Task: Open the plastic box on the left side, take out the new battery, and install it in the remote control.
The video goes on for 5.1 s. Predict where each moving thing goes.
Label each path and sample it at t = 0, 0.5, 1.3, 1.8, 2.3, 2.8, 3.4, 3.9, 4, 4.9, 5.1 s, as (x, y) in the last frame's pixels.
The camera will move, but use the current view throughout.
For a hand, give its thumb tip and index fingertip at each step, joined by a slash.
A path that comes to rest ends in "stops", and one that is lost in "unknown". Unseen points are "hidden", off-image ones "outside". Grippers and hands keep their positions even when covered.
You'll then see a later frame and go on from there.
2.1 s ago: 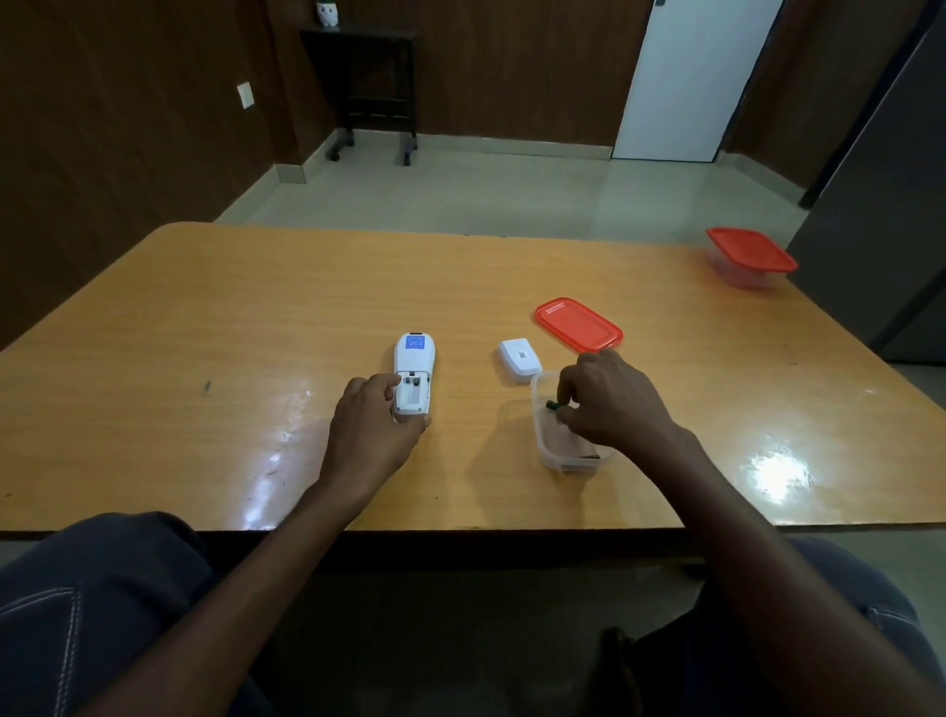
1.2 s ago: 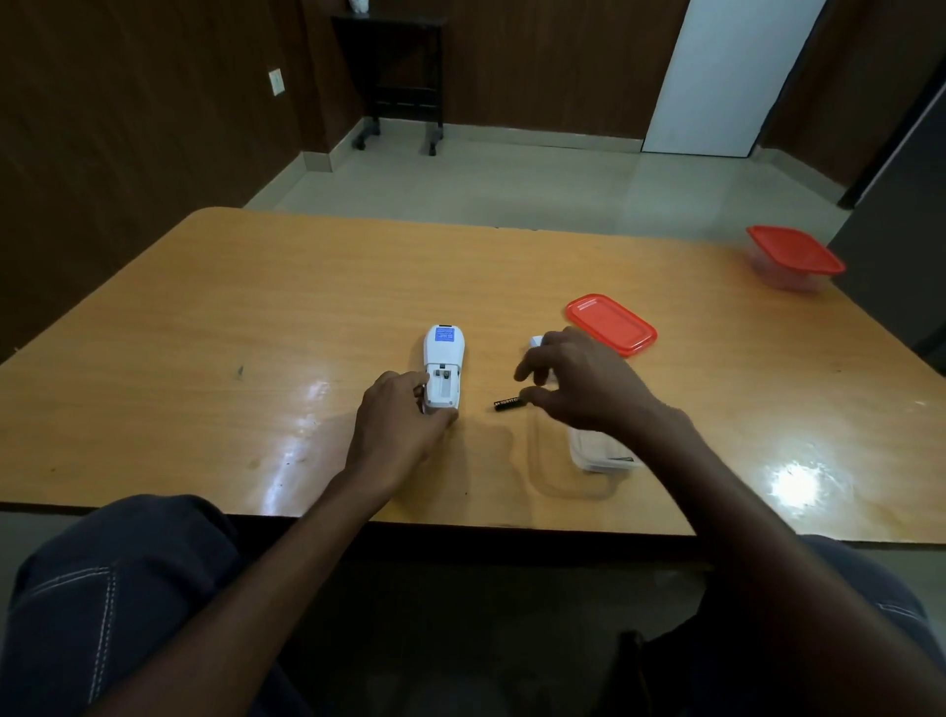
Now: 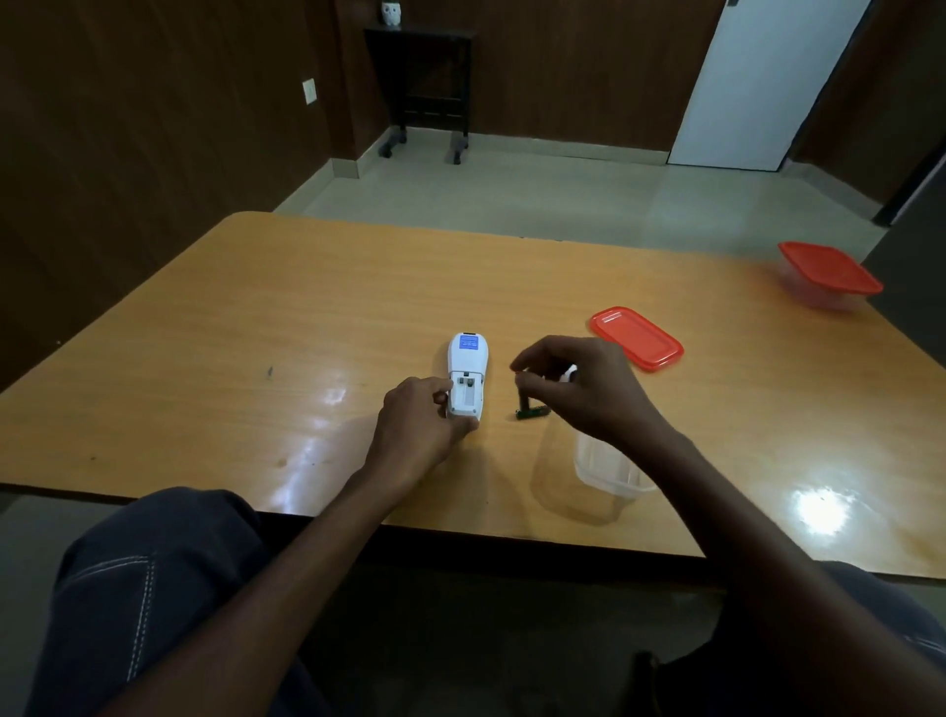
white remote control: (467, 374) (465, 371) (464, 374) (465, 375) (461, 373) (463, 372) (465, 375) (463, 372) (461, 371) (461, 366) (488, 367)
green and black battery: (532, 412) hidden hidden hidden (459, 386) (458, 393) (461, 391) hidden hidden hidden hidden
green and black battery: (523, 396) (460, 386) (468, 393) (468, 393) (468, 393) (468, 393) (468, 393) hidden hidden hidden hidden
white battery cover: (569, 373) (569, 373) (569, 373) (569, 373) (569, 373) (569, 373) (551, 354) (468, 392) (468, 389) (453, 400) (474, 399)
left hand: (478, 419)/(454, 376) (476, 412)/(457, 379) (475, 415)/(454, 380) (475, 417)/(453, 378) (476, 413)/(458, 384) (476, 414)/(460, 385) (477, 417)/(460, 384) (443, 390)/(459, 400) (434, 389)/(454, 393) (458, 381)/(457, 365) (480, 382)/(480, 358)
right hand: (519, 380)/(516, 367) (480, 395)/(469, 392) (500, 392)/(475, 373) (507, 392)/(499, 388) (468, 367)/(471, 359) (472, 385)/(461, 374) (567, 378)/(562, 378) (460, 397)/(477, 380) (457, 396)/(471, 378) (441, 429)/(459, 384) (460, 438)/(506, 304)

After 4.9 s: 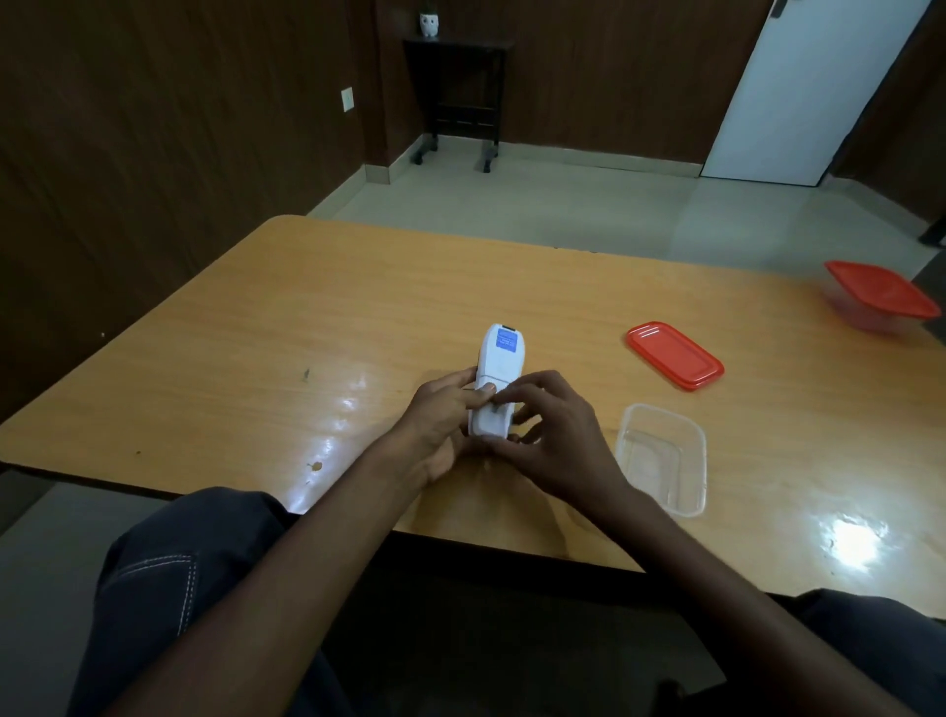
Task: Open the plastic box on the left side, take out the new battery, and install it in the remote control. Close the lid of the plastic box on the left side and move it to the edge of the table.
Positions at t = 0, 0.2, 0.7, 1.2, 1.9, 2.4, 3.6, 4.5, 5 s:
white remote control: (498, 377) (527, 379) (541, 386) (518, 380) (527, 377) (534, 388) (590, 323) (604, 327) (604, 327)
white battery cover: (492, 412) (516, 413) (526, 420) hidden hidden hidden hidden hidden hidden
red plastic lid: (676, 355) (676, 355) (676, 355) (676, 355) (676, 355) (676, 355) (676, 355) (661, 310) (552, 401)
left hand: (494, 392)/(492, 375) (518, 395)/(516, 369) (527, 387)/(532, 371) (509, 373)/(508, 350) (501, 376)/(508, 345) (512, 385)/(511, 358) (509, 412)/(493, 394) (515, 412)/(504, 391) (524, 385)/(511, 363)
right hand: (477, 440)/(496, 395) (496, 451)/(548, 317) (498, 463)/(526, 352) (509, 457)/(534, 339) (501, 456)/(556, 325) (505, 423)/(552, 339) (576, 333)/(604, 331) (629, 335)/(690, 320) (613, 371)/(609, 394)

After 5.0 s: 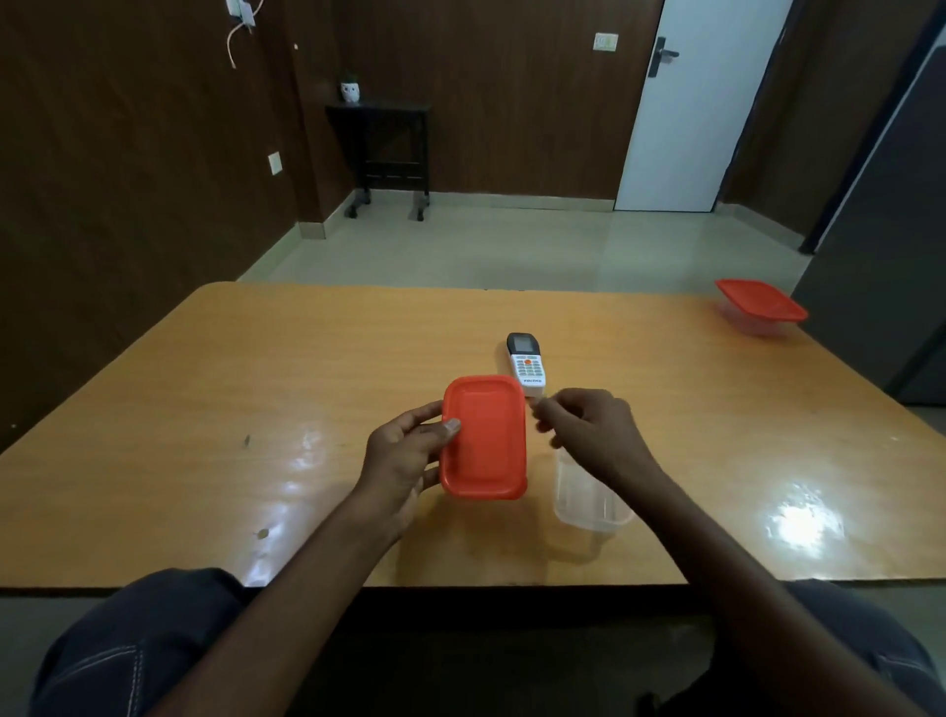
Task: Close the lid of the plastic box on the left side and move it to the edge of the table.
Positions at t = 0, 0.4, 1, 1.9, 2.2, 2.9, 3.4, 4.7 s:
clear plastic box: (591, 492) (560, 465) (539, 440) (497, 389) (492, 399) hidden hidden hidden
red plastic lid: (485, 436) (497, 444) (487, 444) (496, 435) (492, 445) (484, 403) (475, 385) (491, 438)
right hand: (536, 401)/(538, 422) (587, 457)/(581, 413) (537, 409)/(517, 396) (528, 414)/(527, 390) (519, 422)/(518, 397) (513, 429)/(523, 411) (508, 424)/(521, 404) (514, 418)/(523, 401)

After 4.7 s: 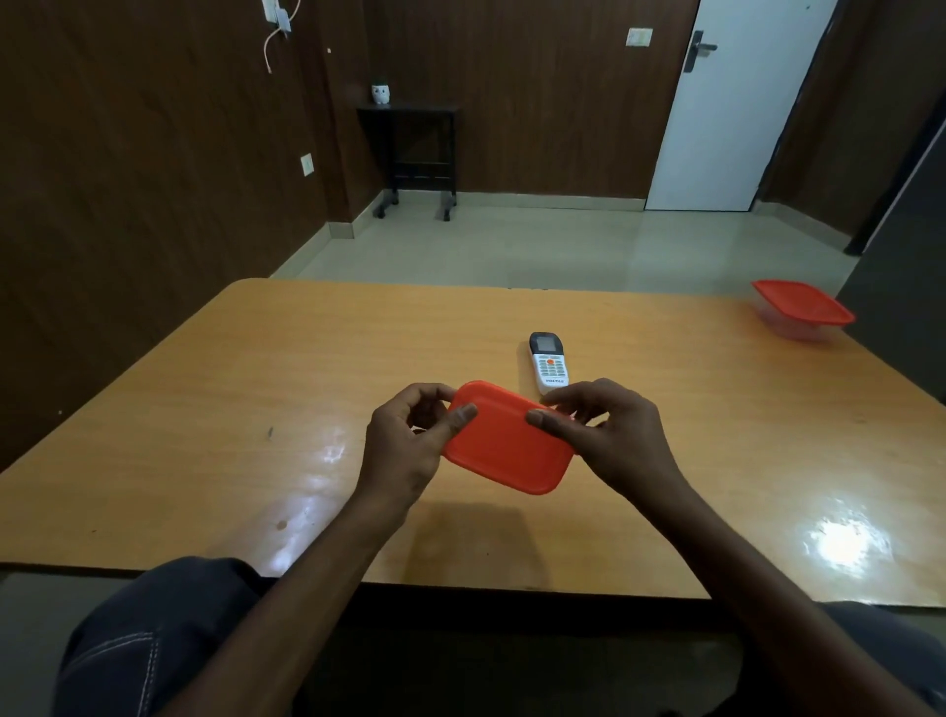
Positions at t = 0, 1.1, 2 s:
red plastic lid: (508, 436) (422, 398) (66, 444)
left hand: (471, 405)/(459, 395) (407, 436)/(398, 432) (166, 532)/(142, 511)
right hand: (534, 417)/(545, 400) (472, 420)/(483, 418) (108, 434)/(126, 439)

